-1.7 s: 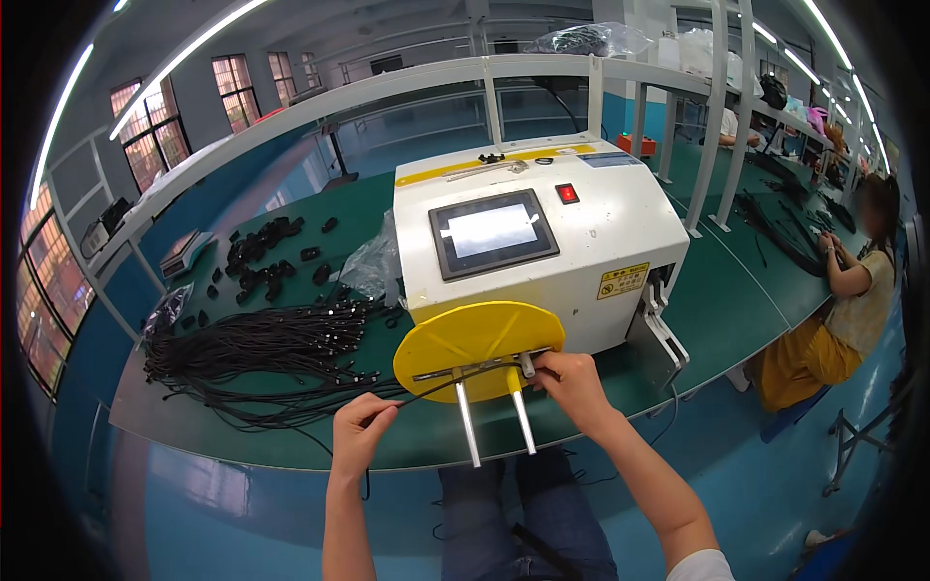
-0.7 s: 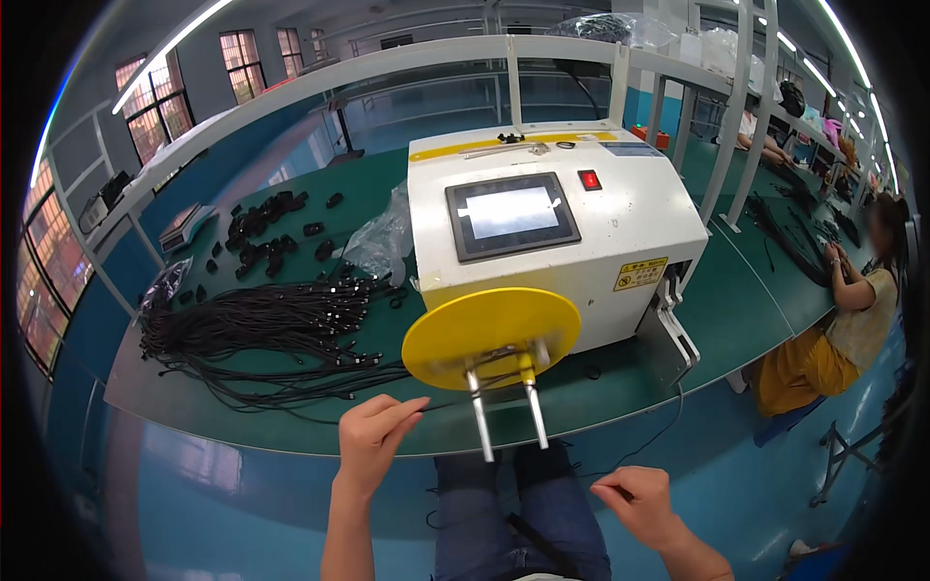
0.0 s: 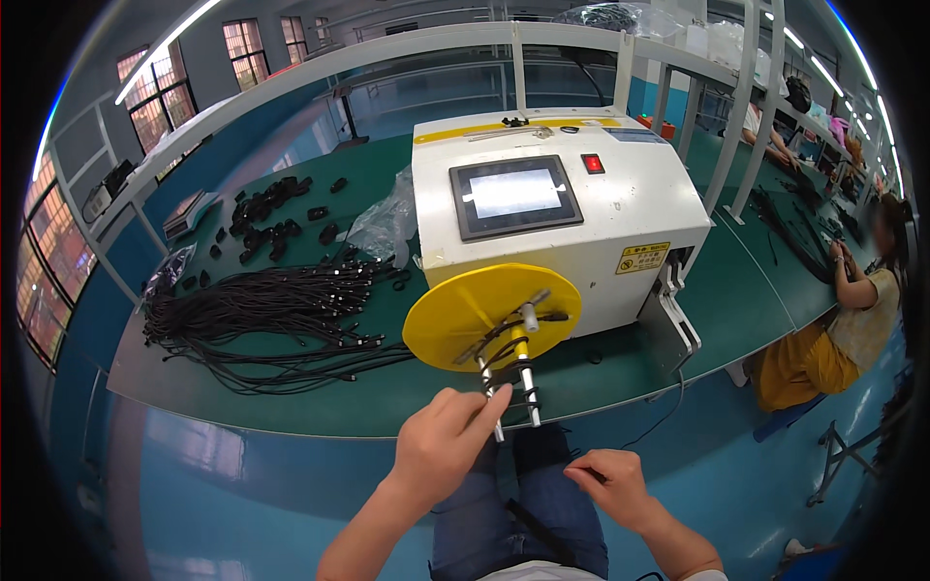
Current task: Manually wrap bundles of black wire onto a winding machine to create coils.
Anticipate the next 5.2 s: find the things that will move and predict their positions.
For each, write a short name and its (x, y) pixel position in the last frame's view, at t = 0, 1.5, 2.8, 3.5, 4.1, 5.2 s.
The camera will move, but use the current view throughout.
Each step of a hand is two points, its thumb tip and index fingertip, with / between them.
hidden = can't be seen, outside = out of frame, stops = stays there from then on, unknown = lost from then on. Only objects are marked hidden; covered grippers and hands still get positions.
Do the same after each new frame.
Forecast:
black cable: (507, 376) (509, 379) (526, 369) (524, 382) (526, 385) (502, 486)
left hand: (483, 417)/(501, 396) (459, 427)/(441, 375) (500, 381)/(494, 339) (505, 391)/(505, 368) (504, 405)/(510, 364) (526, 501)/(525, 484)
right hand: (568, 474)/(573, 469) (542, 410)/(526, 402) (522, 360)/(522, 349) (523, 388)/(519, 370) (524, 392)/(521, 367) (518, 485)/(515, 480)

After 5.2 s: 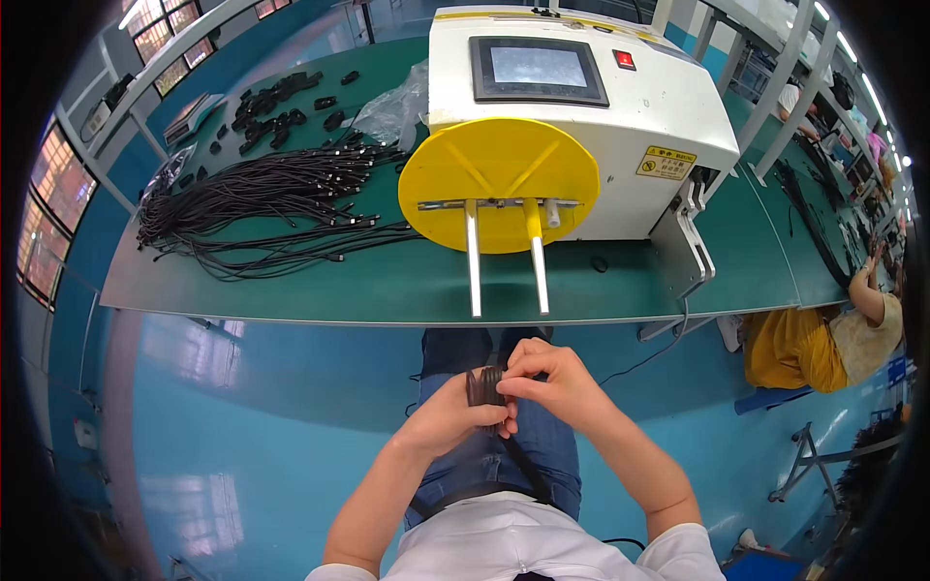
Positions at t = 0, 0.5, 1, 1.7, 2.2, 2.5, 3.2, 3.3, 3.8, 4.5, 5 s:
black cable: (487, 389) (485, 391) (479, 380) (490, 394) (489, 381) (503, 368) (492, 394) (482, 385) (466, 352) (486, 361) (491, 358)
small black elastic band: (599, 264) (599, 264) (599, 264) (599, 264) (599, 264) (587, 287) (525, 368) (510, 372) (461, 363) hidden hidden
left hand: (510, 410)/(512, 391) (502, 392)/(511, 386) (495, 388)/(508, 381) (502, 402)/(492, 382) (500, 393)/(492, 371) (514, 383)/(508, 356) (504, 416)/(504, 392) (492, 410)/(488, 386) (478, 375)/(467, 356) (499, 372)/(483, 345) (501, 373)/(493, 342)
right hand: (504, 390)/(502, 385) (498, 384)/(497, 390) (495, 377)/(495, 386) (491, 380)/(490, 376) (556, 314)/(558, 304) (581, 292)/(586, 284) (537, 352)/(525, 361) (536, 364)/(519, 370) (475, 401)/(461, 384) (492, 358)/(487, 360) (514, 360)/(511, 363)

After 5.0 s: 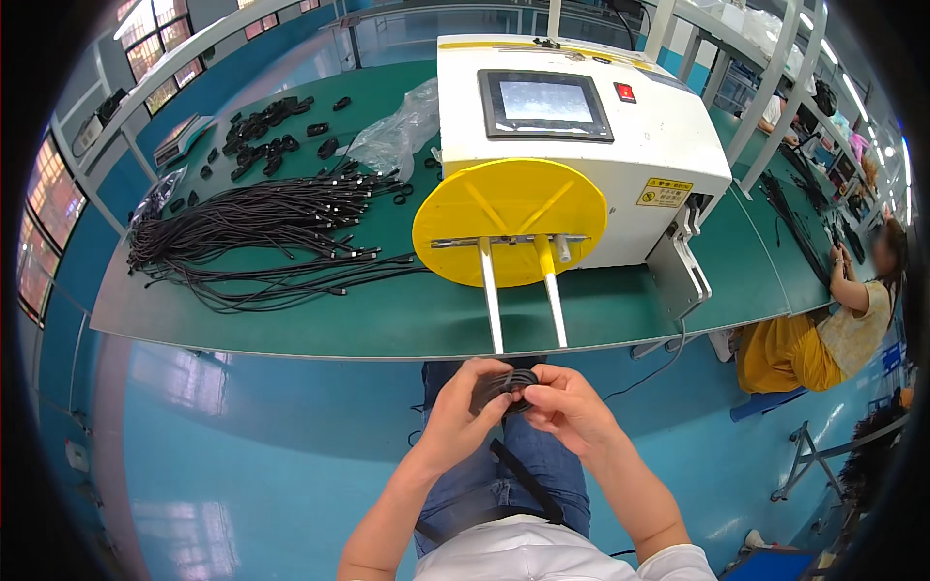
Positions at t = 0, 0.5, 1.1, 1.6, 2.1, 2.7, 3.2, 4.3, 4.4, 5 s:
black cable: (504, 389) (526, 390) (535, 424) (536, 461) (547, 451) (530, 421) (537, 425) (530, 397) (528, 396) (528, 417)
left hand: (515, 403)/(505, 373) (507, 395)/(526, 366) (510, 412)/(526, 414) (524, 448)/(531, 441) (511, 454)/(517, 449) (538, 446)/(529, 429) (535, 453)/(528, 443) (503, 392)/(530, 396) (501, 389)/(524, 394) (513, 458)/(516, 420)
right hand: (528, 390)/(524, 393) (521, 386)/(517, 371) (531, 419)/(529, 382) (541, 458)/(527, 416) (558, 434)/(552, 423) (549, 412)/(540, 401) (540, 410)/(541, 400) (548, 391)/(542, 363) (551, 388)/(543, 362) (550, 399)/(534, 379)

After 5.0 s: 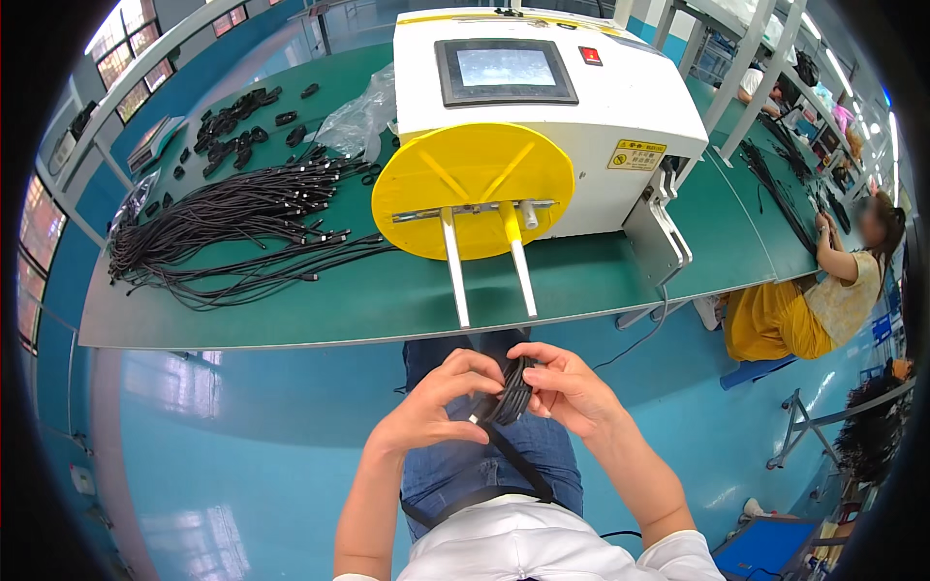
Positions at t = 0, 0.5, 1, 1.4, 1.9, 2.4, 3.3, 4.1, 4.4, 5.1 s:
black cable: (507, 392) (511, 382) (517, 398) (509, 388) (508, 391) (509, 375) (509, 378) (398, 365) (388, 368) (407, 370)
left hand: (494, 435)/(495, 396) (497, 424)/(503, 361) (503, 421)/(513, 376) (487, 391)/(497, 359) (481, 390)/(496, 365) (485, 379)/(492, 350) (481, 375)/(487, 349) (367, 346)/(381, 326) (357, 342)/(377, 335) (379, 333)/(400, 338)
right hand: (528, 372)/(511, 353) (530, 387)/(532, 361) (533, 388)/(522, 362) (535, 395)/(512, 358) (533, 378)/(522, 364) (533, 362)/(521, 347) (529, 361)/(514, 337) (481, 346)/(467, 338) (450, 370)/(439, 358) (430, 380)/(424, 369)

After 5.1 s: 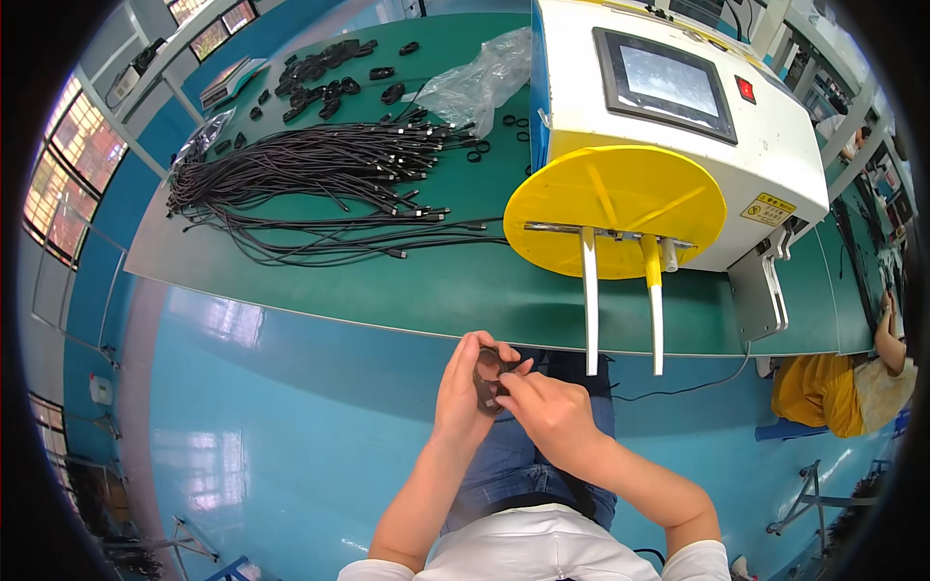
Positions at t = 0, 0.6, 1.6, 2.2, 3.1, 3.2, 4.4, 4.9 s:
black cable: (491, 381) (503, 389) (529, 381) (517, 377) (521, 384) (521, 384) (497, 351) (414, 288)
left hand: (469, 336)/(491, 345) (478, 351)/(501, 359) (515, 372)/(521, 339) (508, 359)/(513, 336) (517, 386)/(516, 339) (519, 386)/(518, 339) (482, 376)/(472, 348) (393, 307)/(392, 289)
right hand: (512, 394)/(510, 383) (519, 387)/(524, 374) (541, 383)/(512, 391) (523, 403)/(509, 383) (528, 377)/(527, 343) (529, 376)/(527, 343) (502, 341)/(494, 323) (529, 326)/(522, 305)

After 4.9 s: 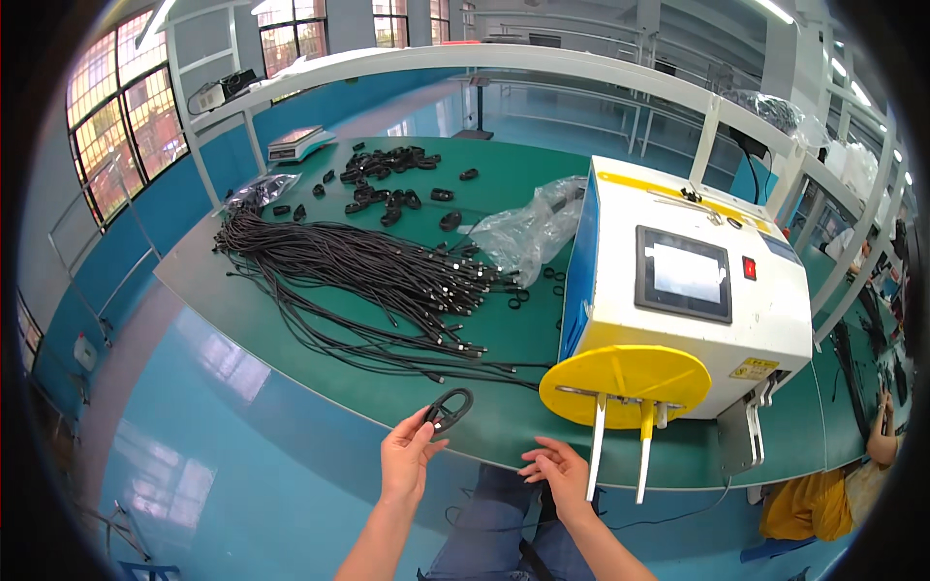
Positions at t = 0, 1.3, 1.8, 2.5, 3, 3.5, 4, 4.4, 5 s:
black cable: hidden (409, 364) (558, 436) (610, 395) (609, 388) (574, 386) (522, 411) (509, 405) (527, 435)
left hand: (427, 423)/(428, 408) (447, 373)/(443, 369) (534, 418)/(533, 418) (610, 401)/(607, 397) (612, 394)/(609, 389) (569, 394)/(571, 386) (489, 417)/(496, 409) (480, 413)/(486, 406) (501, 436)/(517, 423)
right hand: (539, 458)/(536, 440) (536, 465)/(528, 451) (585, 519)/(575, 505) (633, 435)/(641, 431) (649, 420)/(650, 414) (648, 417)/(648, 412) (654, 422)/(654, 413) (676, 433)/(673, 421) (675, 442)/(670, 431)

